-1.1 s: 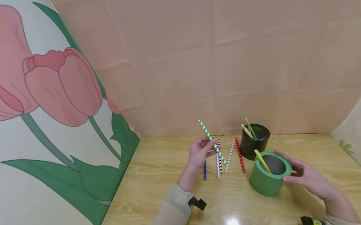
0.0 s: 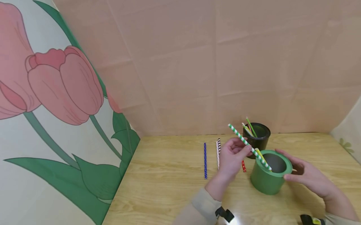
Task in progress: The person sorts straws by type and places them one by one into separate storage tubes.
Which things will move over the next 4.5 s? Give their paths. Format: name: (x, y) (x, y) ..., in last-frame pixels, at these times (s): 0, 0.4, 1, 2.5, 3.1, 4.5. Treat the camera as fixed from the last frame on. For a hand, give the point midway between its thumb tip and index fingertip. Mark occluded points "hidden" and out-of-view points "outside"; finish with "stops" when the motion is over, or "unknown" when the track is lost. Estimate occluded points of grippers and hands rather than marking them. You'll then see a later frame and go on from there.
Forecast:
green and white striped straw: (250, 147) (253, 150) (263, 163) stops
left hand: (257, 144) (260, 146) (254, 143) (213, 146) (210, 153) (213, 160)

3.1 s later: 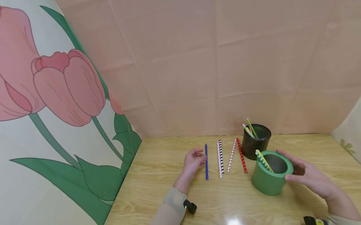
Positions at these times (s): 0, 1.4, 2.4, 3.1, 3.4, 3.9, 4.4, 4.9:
blue polka-dot straw: (206, 162) (207, 162) (205, 161) (204, 155) (199, 151) (197, 149) (200, 149) (203, 149)
left hand: (211, 154) (214, 161) (212, 162) (211, 155) (207, 151) (204, 151) (208, 151) (210, 151)

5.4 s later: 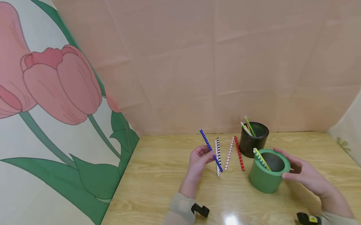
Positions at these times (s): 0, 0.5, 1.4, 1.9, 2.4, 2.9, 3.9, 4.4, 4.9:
blue polka-dot straw: (211, 150) (221, 148) (233, 144) (249, 148) (248, 136) (254, 139) (266, 156) stops
left hand: (220, 152) (230, 150) (242, 144) (258, 147) (256, 135) (263, 138) (240, 140) (223, 149) (224, 155)

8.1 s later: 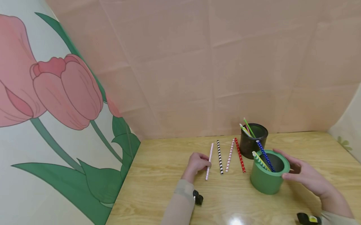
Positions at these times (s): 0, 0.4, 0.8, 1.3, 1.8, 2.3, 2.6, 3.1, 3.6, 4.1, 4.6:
white straw with fine pink pattern: (209, 161) (208, 160) (207, 159) (205, 157) (205, 155) (207, 153) (208, 153) (210, 152) (217, 151) (230, 144) (253, 141)
left hand: (217, 163) (216, 161) (215, 160) (213, 157) (213, 156) (215, 153) (216, 153) (218, 154) (226, 153) (240, 146) (261, 141)

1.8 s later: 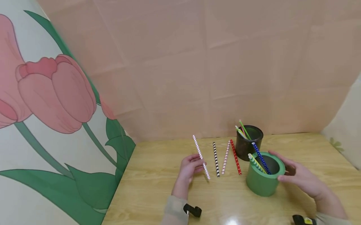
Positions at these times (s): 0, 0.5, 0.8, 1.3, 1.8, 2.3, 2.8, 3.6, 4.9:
white straw with fine pink pattern: (201, 157) (203, 155) (204, 155) (206, 155) (213, 153) (226, 146) (249, 143) (250, 144) (260, 159)
left hand: (209, 158) (211, 155) (212, 155) (214, 156) (222, 155) (236, 148) (257, 143) (257, 142) (232, 145)

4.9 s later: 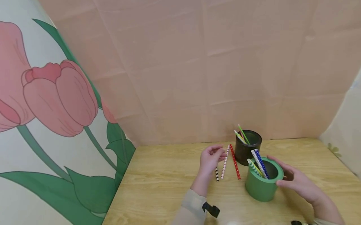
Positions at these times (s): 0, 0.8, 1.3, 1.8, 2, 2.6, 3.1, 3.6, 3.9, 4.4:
black and white striped straw: (217, 173) (217, 173) (217, 173) (215, 164) (216, 164) (213, 163) (213, 165) (209, 165) (210, 167) (206, 170)
left hand: (230, 149) (219, 163) (221, 162) (222, 162) (223, 163) (220, 165) (219, 166) (215, 166) (216, 168) (213, 169)

